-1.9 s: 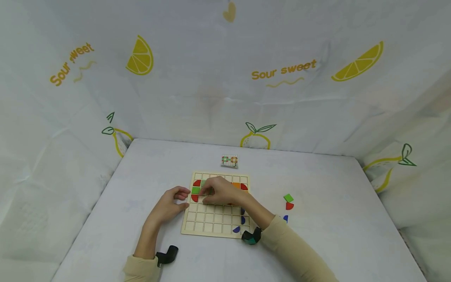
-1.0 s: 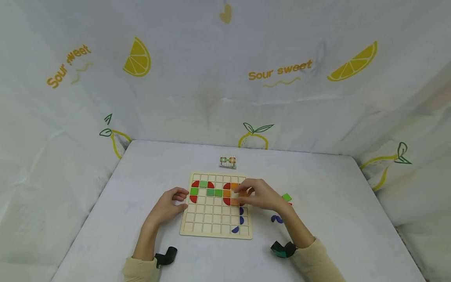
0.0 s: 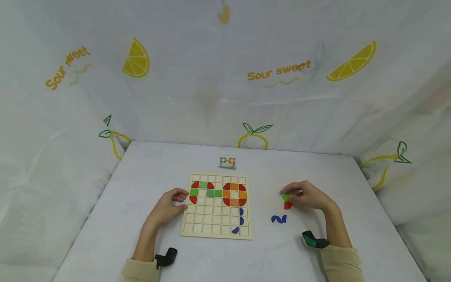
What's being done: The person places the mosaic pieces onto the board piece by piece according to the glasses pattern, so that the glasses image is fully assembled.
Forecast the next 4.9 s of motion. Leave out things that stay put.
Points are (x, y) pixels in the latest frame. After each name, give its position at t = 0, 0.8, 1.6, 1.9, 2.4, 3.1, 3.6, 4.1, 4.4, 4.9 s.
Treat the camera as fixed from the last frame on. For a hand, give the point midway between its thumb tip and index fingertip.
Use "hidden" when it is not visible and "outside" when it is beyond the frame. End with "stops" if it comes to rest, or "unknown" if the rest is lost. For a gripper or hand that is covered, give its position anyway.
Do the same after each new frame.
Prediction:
green square tile: (285, 197) (285, 194) (275, 186) (255, 190) (230, 190) (201, 198) stops
right hand: (290, 198) (291, 196) (280, 189) (259, 192) (234, 193) (205, 201) (205, 203) (212, 203) (223, 198) (257, 195)

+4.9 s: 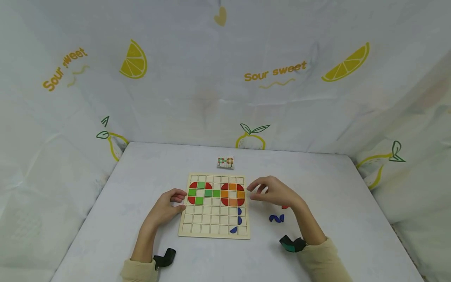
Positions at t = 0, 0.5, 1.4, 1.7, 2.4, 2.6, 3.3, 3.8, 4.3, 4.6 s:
red quarter-circle tile: (285, 208) (285, 207) (285, 205) (285, 204) (260, 194) (249, 192) (217, 195) (208, 200) stops
right hand: (254, 195) (279, 203) (289, 207) (289, 207) (264, 196) (251, 195) (219, 197) (210, 203) stops

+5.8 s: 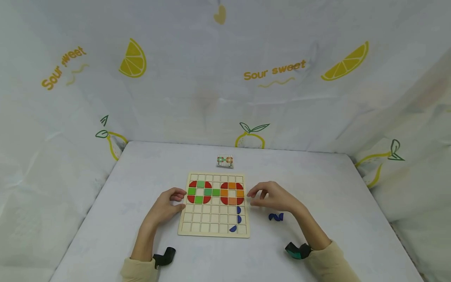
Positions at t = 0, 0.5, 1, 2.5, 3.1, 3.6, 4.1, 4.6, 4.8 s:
blue semicircle tile: (271, 216) (271, 216) (271, 216) (229, 204) (204, 204) (193, 206) stops
right hand: (255, 202) (272, 217) (276, 219) (233, 206) (208, 206) (197, 208) (194, 208) (198, 207) (201, 207)

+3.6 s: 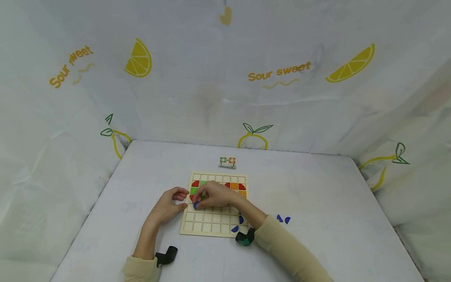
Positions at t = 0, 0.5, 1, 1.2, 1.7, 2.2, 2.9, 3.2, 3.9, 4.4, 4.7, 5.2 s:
blue semicircle tile: (280, 219) (280, 219) (280, 219) (280, 219) (280, 219) (280, 219) (280, 219) (279, 218) (275, 212) (258, 204) (245, 202) (221, 204)
right hand: (199, 207) (197, 208) (200, 206) (203, 206) (226, 202) (256, 205) (281, 220) (284, 220) (281, 216) (263, 208) (250, 205) (226, 207)

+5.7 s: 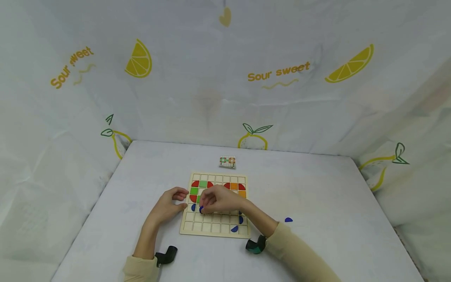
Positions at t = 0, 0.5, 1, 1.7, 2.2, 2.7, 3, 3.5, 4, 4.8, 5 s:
blue semicircle tile: (202, 210) (191, 216) stops
blue semicircle tile: (288, 220) (288, 220) (288, 220) (288, 220) (288, 220) (288, 220) (288, 220) (288, 220) (288, 220) (285, 217) (280, 213)
right hand: (206, 211) (196, 216) (195, 217) (201, 215) (222, 214) (253, 210) (269, 213) (288, 221) (293, 222) (290, 220) (286, 217)

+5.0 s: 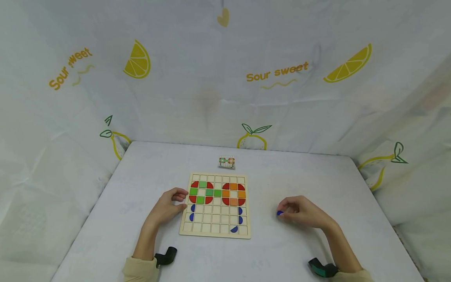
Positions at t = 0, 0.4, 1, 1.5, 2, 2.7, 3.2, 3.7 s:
blue semicircle tile: (280, 213) (269, 210) (242, 211) (217, 216) (198, 227) stops
right hand: (286, 217) (274, 214) (247, 212) (222, 217) (201, 227) (199, 228) (207, 219) (249, 182)

